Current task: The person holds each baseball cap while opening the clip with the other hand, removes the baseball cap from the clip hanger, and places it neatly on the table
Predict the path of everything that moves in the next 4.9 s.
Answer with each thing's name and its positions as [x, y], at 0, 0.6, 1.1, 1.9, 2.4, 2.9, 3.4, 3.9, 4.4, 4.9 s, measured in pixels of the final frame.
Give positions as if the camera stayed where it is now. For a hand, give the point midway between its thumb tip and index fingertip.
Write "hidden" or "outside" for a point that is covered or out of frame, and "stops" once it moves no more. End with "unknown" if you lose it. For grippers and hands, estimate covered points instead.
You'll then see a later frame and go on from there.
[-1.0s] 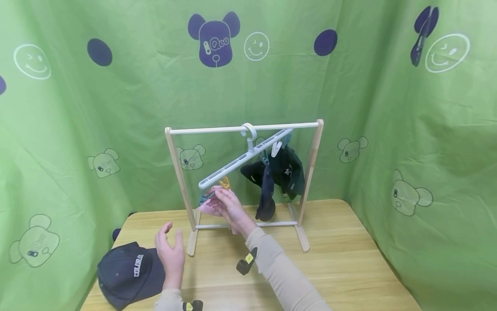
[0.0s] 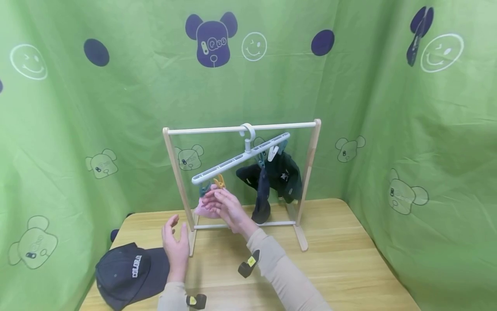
pink baseball cap: [205, 208] [205, 208] [205, 208] [215, 191] [215, 191] [218, 191] [219, 192] [219, 193] [219, 198] [221, 201]
left hand: [194, 219] [199, 216] [208, 205] [217, 194] [217, 189] [219, 192] [220, 192] [221, 192] [222, 192] [224, 195]
right hand: [223, 193] [228, 191] [235, 179] [234, 160] [234, 159] [232, 158] [229, 157] [227, 157] [226, 160] [223, 164]

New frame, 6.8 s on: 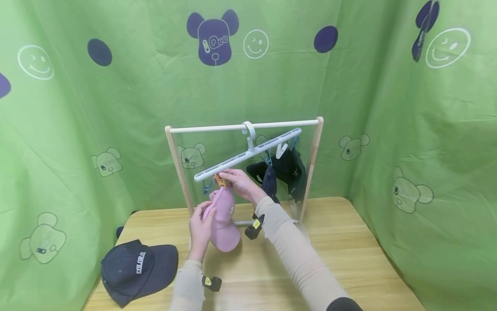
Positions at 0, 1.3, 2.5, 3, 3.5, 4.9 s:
pink baseball cap: [223, 219] [219, 226] [208, 230] [204, 231] [199, 234] [190, 243]
left hand: [226, 204] [225, 206] [210, 213] [206, 216] [201, 219] [189, 231]

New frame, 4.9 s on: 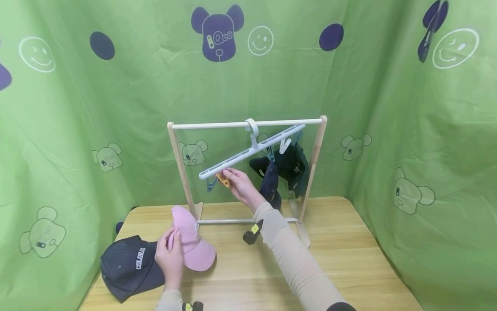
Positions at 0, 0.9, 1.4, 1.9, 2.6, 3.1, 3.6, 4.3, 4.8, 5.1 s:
pink baseball cap: [191, 240] [187, 246] [185, 247] [183, 250] [180, 252] [179, 254] stops
left hand: [190, 228] [184, 239] [180, 243] [176, 250] [172, 257] [170, 261] [168, 265] [168, 267] stops

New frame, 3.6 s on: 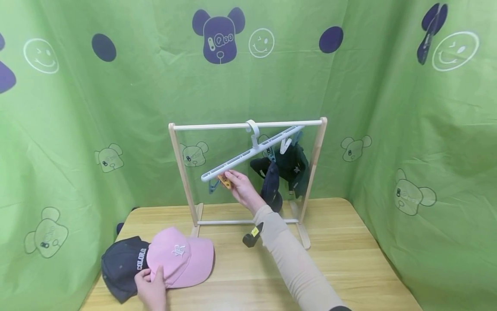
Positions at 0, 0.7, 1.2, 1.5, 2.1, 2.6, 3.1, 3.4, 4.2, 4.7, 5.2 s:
light blue clip hanger: [256, 151] [255, 151] [255, 151] [255, 150] [254, 151] [252, 151] [250, 152] [250, 152] [249, 153] [248, 153] [243, 153]
left hand: [169, 265] [169, 268] [167, 268] [165, 268] [158, 264] [159, 258] [170, 247] [178, 238] [196, 220] [202, 213] [207, 210]

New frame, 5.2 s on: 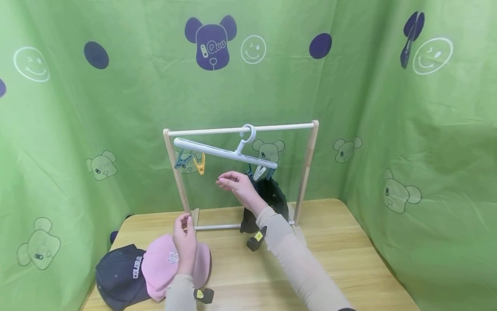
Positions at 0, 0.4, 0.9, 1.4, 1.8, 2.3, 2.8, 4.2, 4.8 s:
left hand: [203, 214] [209, 212] [220, 209] [236, 208] [244, 207] [252, 207] [254, 208] [254, 213] [253, 214]
right hand: [232, 179] [246, 173] [259, 170] [266, 167] [262, 168] [261, 169] [260, 171] [254, 172] [254, 173]

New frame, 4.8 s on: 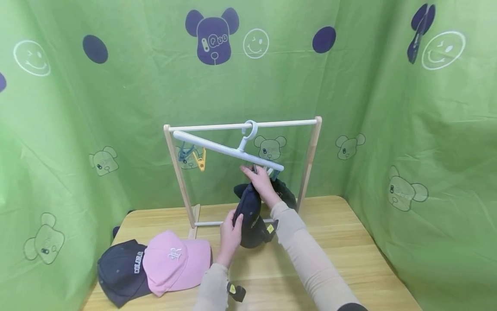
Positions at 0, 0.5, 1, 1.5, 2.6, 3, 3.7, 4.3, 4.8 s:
black baseball cap with yellow lettering: [251, 217] [252, 218] [253, 221] [251, 219] [248, 222] [245, 226] [240, 229] [235, 229] [231, 232]
left hand: [255, 211] [255, 212] [253, 211] [252, 211] [252, 214] [250, 215] [243, 217] [238, 220] [233, 223]

